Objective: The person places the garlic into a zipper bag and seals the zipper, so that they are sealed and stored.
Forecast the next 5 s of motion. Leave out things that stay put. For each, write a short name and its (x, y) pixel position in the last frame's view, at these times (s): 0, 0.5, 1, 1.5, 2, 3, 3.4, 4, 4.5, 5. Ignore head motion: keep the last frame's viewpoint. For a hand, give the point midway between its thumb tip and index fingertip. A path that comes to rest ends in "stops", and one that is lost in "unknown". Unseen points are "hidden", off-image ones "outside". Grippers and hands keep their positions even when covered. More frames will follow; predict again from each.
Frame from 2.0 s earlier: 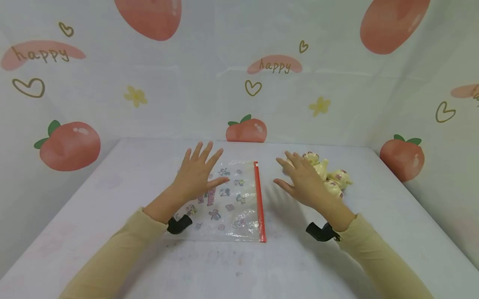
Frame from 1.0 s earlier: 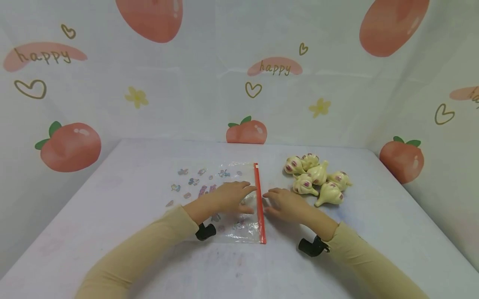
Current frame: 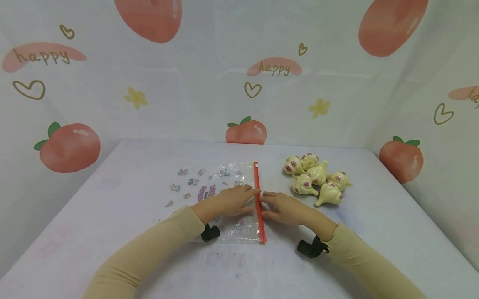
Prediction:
left hand: (256, 203) (255, 206) (254, 204) (252, 198) (249, 189) (240, 184) stops
right hand: (258, 209) (256, 210) (254, 209) (256, 209) (258, 209) (258, 208) (258, 207) (273, 191) (296, 176) (299, 179)

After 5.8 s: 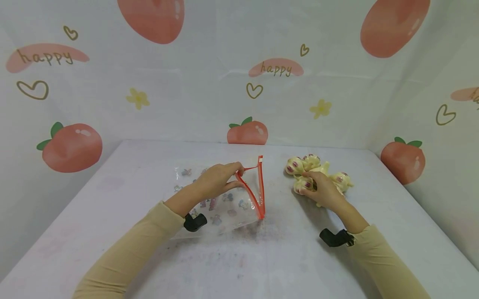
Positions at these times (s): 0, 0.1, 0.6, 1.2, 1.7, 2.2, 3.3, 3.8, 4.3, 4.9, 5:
garlic bulb with purple streaks: (303, 185) (303, 185) (303, 185) (301, 182) (297, 177) (291, 175) (271, 177) (262, 179) (257, 180) (251, 182) (248, 188)
right hand: (302, 182) (301, 183) (301, 183) (301, 179) (298, 178) (291, 176) (271, 179) (261, 180) (255, 181) (252, 180) (251, 180)

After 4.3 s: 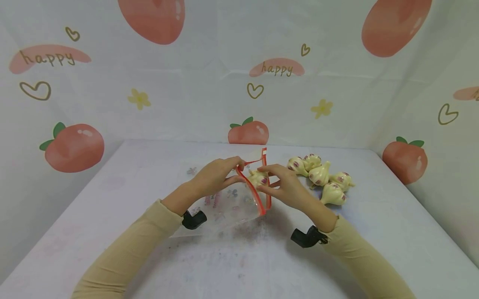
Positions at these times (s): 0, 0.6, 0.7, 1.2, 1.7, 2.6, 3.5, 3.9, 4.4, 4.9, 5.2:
garlic bulb with purple streaks: (257, 179) (251, 182) (248, 188) (240, 196) stops
right hand: (256, 181) (253, 180) (251, 180) (253, 181) (266, 177) (287, 166) (296, 161) (293, 160) stops

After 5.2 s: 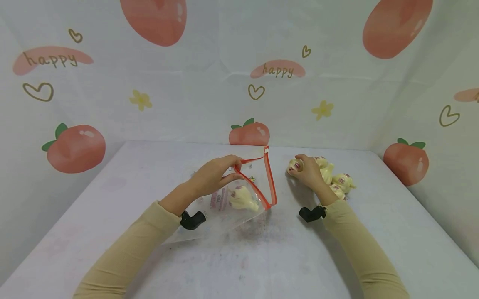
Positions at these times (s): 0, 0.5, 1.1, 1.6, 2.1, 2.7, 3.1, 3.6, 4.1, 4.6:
garlic bulb with purple streaks: (296, 167) (295, 166) (298, 162) (297, 160) (301, 155) (299, 154) (297, 154) (295, 155) (289, 159) (280, 163)
right hand: (292, 164) (292, 164) (294, 160) (296, 157) (301, 153) (299, 152) (297, 152) (295, 153) (288, 158) (280, 163)

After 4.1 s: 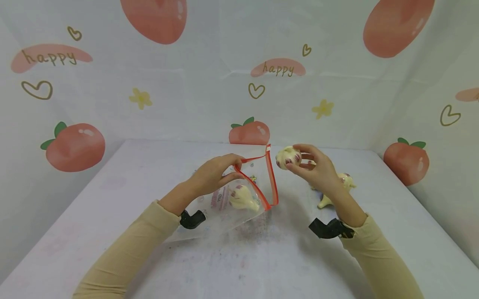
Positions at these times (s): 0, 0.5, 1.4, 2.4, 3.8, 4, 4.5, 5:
clear zipper bag with red zip: (223, 199) (223, 199) (224, 199) (226, 197) (232, 191) (231, 191) (227, 189) (225, 188)
garlic bulb with purple streaks: (289, 158) (280, 162) (269, 170) (261, 180) (250, 189) (239, 187) stops
left hand: (238, 174) (239, 175) (239, 174) (239, 174) (245, 165) (244, 165) (241, 164) (236, 162)
right hand: (289, 157) (280, 163) (269, 170) (259, 180) (248, 187) (252, 183) (264, 176) (277, 171)

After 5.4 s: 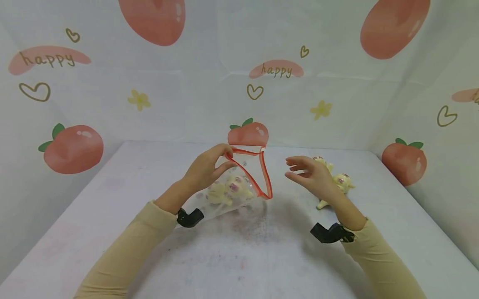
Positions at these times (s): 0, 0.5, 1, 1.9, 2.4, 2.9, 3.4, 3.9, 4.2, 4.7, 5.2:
garlic bulb with purple streaks: (333, 195) (333, 195) (333, 195) (333, 195) (332, 195) (331, 195) (332, 195) (328, 190) (322, 185) (316, 180) (309, 174)
right hand: (285, 169) (299, 164) (319, 163) (330, 187) (327, 192) (326, 193) (328, 193) (325, 186) (322, 182) (316, 177) (309, 170)

